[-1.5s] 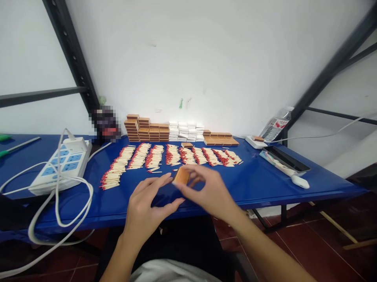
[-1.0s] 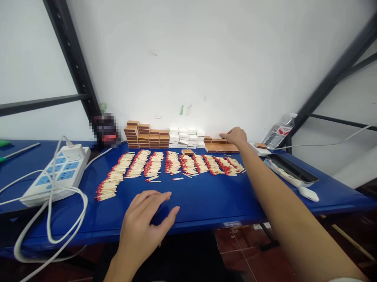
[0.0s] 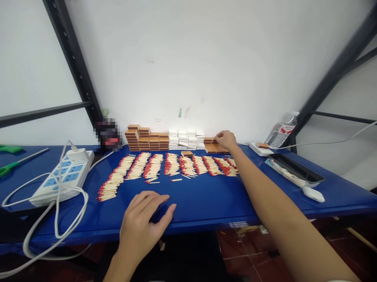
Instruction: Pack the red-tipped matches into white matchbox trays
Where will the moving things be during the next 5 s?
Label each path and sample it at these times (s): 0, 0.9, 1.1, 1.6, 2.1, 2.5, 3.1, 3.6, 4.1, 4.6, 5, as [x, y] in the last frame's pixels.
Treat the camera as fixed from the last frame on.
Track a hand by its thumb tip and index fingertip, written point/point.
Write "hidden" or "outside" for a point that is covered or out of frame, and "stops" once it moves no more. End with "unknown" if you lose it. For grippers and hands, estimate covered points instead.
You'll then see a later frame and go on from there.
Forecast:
white matchbox tray: hidden hidden [188, 138] [186, 134] [166, 202] [167, 204] [166, 201] [168, 204] [174, 208] [173, 206] [172, 203]
white matchbox tray: hidden hidden hidden hidden hidden [203, 144] [194, 162] [165, 180] [155, 191] [147, 195] [147, 195]
left hand: [170, 203]/[170, 200] [170, 203]/[170, 199] [170, 203]/[170, 200] [169, 203]/[169, 200] [170, 203]/[164, 193] [172, 211]/[168, 195] [168, 205]/[166, 192] [170, 208]/[169, 195] [177, 216]/[173, 201] [177, 212]/[171, 200] [168, 210]/[166, 203]
right hand: [216, 138]/[217, 138] [183, 148]/[190, 148] [186, 142]/[187, 139] [185, 137]/[185, 139] [172, 195]/[169, 193] [202, 145]/[202, 147] [200, 163]/[201, 165] [171, 185]/[172, 185] [170, 184]/[174, 182] [177, 181]/[178, 178] [181, 182]/[182, 182]

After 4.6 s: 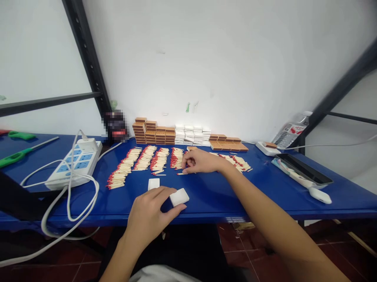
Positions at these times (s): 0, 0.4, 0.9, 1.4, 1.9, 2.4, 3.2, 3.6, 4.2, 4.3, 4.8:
white matchbox tray: [179, 197] [178, 194] [172, 188] [174, 190] [174, 190] [170, 186] stops
red-tipped match: [182, 174] [181, 175] [171, 186] hidden hidden hidden hidden hidden hidden hidden hidden
red-tipped match: hidden hidden hidden hidden [179, 171] [172, 180] hidden hidden hidden hidden hidden
left hand: [183, 203]/[177, 192] [174, 201]/[172, 194] [169, 194]/[168, 186] [170, 195]/[169, 188] [171, 196]/[170, 188] [168, 191]/[165, 184] stops
right hand: [182, 174]/[184, 172] [186, 175]/[187, 176] [176, 186]/[178, 185] [180, 170]/[182, 171] [183, 170]/[185, 172] [175, 180]/[177, 180] [182, 168]/[183, 169] [183, 171]/[185, 172] [179, 173]/[182, 174] [178, 172]/[181, 174] [179, 171]/[178, 173]

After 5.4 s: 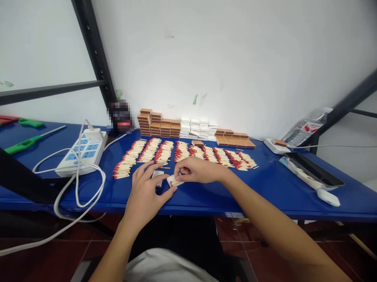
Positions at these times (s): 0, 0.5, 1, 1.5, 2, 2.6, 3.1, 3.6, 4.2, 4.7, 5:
red-tipped match: hidden hidden hidden hidden hidden hidden [179, 162] [178, 167] [173, 180] hidden hidden
right hand: [177, 180]/[178, 181] [190, 162]/[187, 162] [184, 161]/[183, 161] [183, 165]/[183, 166] [182, 167]/[184, 169] [187, 159]/[188, 161] [184, 163]/[183, 164] [184, 167]/[184, 169] [176, 181]/[179, 180] [189, 159]/[196, 160] [192, 167]/[198, 166]

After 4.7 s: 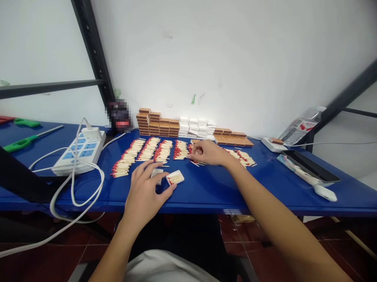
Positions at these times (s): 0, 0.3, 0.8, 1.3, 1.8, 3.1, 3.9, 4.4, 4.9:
red-tipped match: [195, 164] [195, 164] [195, 164] [195, 165] [186, 165] hidden hidden hidden hidden
right hand: [187, 157]/[194, 158] [191, 164]/[197, 163] [202, 168]/[205, 168] [192, 166]/[201, 166] [187, 167]/[191, 168] [202, 168]/[206, 168] [194, 168]/[197, 169] [184, 166]/[186, 168] [203, 163]/[206, 163]

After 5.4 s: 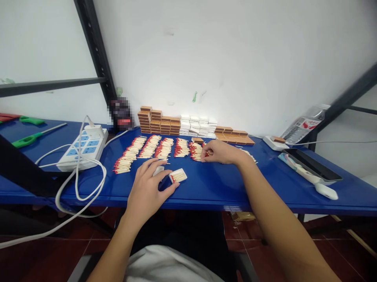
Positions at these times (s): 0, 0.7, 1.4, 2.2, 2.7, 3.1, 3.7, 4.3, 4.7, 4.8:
red-tipped match: [201, 161] [177, 171] [178, 172] hidden hidden hidden hidden hidden hidden hidden
red-tipped match: hidden hidden hidden [194, 162] [194, 163] [185, 165] hidden hidden hidden hidden
right hand: [202, 162]/[205, 163] [181, 172]/[183, 173] [182, 170]/[185, 171] [200, 162]/[201, 164] [197, 164]/[198, 165] [189, 165]/[191, 166] [197, 156]/[198, 159] [204, 161]/[203, 163] stops

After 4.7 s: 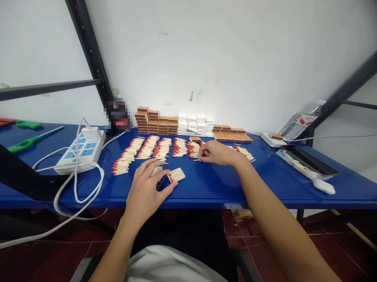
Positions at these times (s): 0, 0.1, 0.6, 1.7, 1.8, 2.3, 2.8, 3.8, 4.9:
red-tipped match: [197, 160] [198, 160] [198, 158] [174, 172] [174, 172] hidden hidden hidden hidden
left hand: [173, 180]/[172, 173] [173, 180]/[172, 173] [173, 180]/[172, 173] [174, 181]/[173, 172] [174, 181]/[172, 172] [174, 182]/[172, 173] [175, 183]/[173, 175] [178, 187]/[178, 178] [177, 185]/[175, 178]
right hand: [202, 161]/[201, 163] [203, 161]/[202, 163] [202, 159]/[200, 161] [180, 172]/[177, 174] [179, 172]/[176, 174] [175, 178]/[175, 179] [183, 179]/[174, 184] [202, 159]/[200, 161] [189, 166]/[191, 168]

